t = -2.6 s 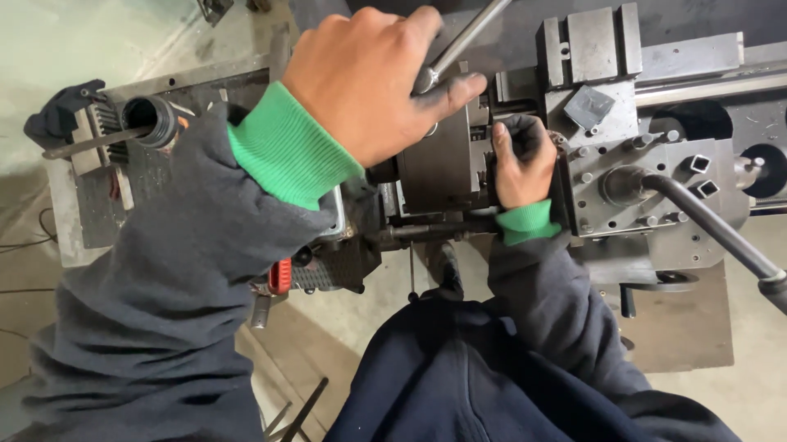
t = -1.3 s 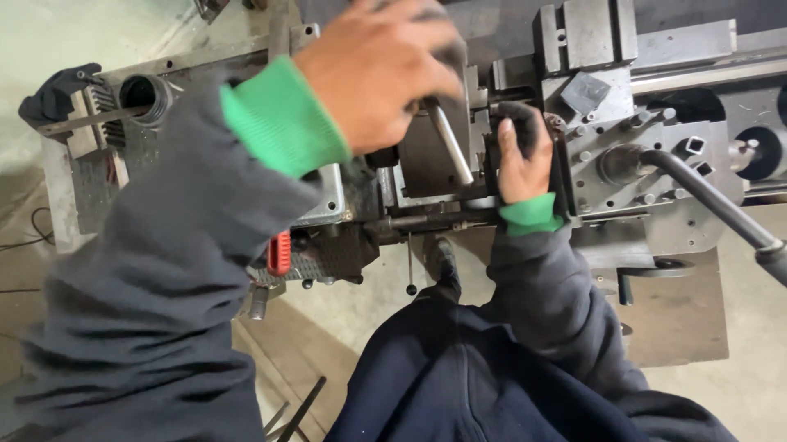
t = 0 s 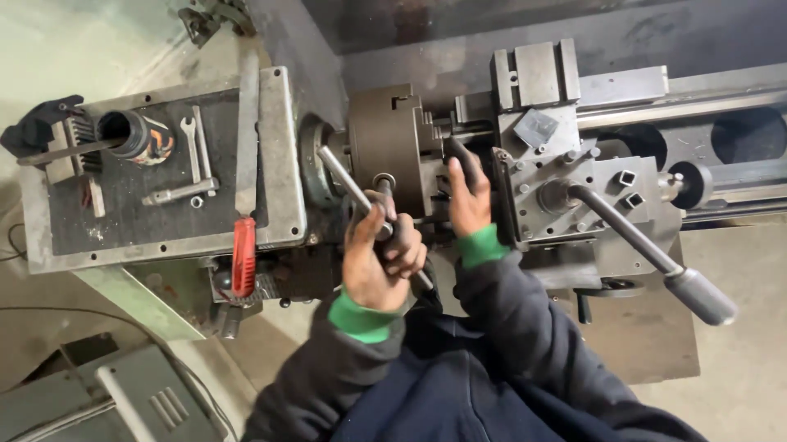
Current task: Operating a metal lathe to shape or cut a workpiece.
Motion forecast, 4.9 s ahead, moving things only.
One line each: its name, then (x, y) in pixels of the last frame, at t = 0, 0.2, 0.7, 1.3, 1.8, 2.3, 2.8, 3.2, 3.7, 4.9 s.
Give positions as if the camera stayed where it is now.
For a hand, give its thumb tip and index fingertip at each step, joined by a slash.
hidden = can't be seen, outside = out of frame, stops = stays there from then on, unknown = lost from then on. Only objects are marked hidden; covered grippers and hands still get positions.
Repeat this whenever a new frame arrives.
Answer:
T-handle chuck key: (382, 225) (373, 223) (365, 219) (371, 220) (370, 225) (372, 221) (369, 220) (369, 219) (384, 193) (339, 131)
round lathe chuck: (389, 147) (389, 147) (389, 147) (389, 147) (389, 147) (389, 147) (389, 147) (389, 147) (389, 147) (365, 173)
left hand: (378, 213)/(388, 215) (361, 213)/(377, 217) (351, 215)/(367, 215) (348, 204)/(367, 207) (347, 213)/(372, 208) (349, 209)/(375, 207) (347, 209)/(374, 207) (349, 209)/(376, 208) (398, 207)/(414, 196) (346, 101)/(356, 125)
right hand: (454, 166)/(452, 144) (438, 155)/(440, 142) (435, 154)/(435, 146) (435, 153)/(437, 141) (436, 154)/(439, 143) (430, 157)/(428, 155) (432, 154)/(432, 156) (432, 155)/(431, 156) (441, 163)/(444, 158) (418, 243)/(427, 213)

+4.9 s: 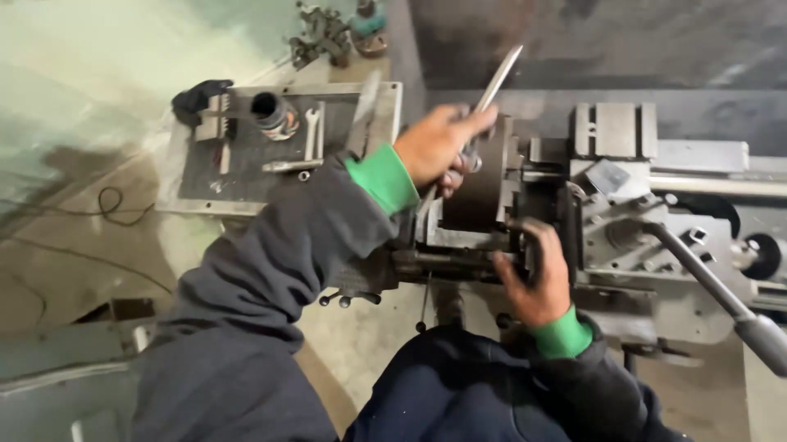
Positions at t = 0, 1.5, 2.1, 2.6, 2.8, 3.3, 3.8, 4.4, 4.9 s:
T-handle chuck key: (469, 138) (340, 186) stops
large carriage handwheel: (662, 356) (642, 349) (637, 355) (637, 343) (631, 350) (620, 345) (619, 345) (625, 345) (619, 344)
small cross-slide handwheel: hidden (572, 390) (577, 400) (577, 388) (571, 395) (556, 388) (556, 394) stops
lathe carriage with tool post: (623, 235) (623, 235) (614, 238) (610, 230) (596, 235) (568, 235) (571, 237) (562, 236) (557, 233)
left hand: (486, 112)/(480, 137) (413, 300)/(406, 304) (538, 389)/(544, 391) (605, 427)/(600, 431) (610, 434)/(599, 435) (573, 432)/(585, 435) (620, 429)/outside (561, 413)/(560, 419) (602, 440)/outside
right hand: (496, 258)/(512, 232) (673, 334)/(633, 337) (644, 359)/(643, 367) (645, 359)/(644, 368) (601, 353)/(597, 360) (620, 362)/(621, 365) (602, 349)/(593, 343) (602, 343)/(640, 334) (585, 339)/(642, 331)

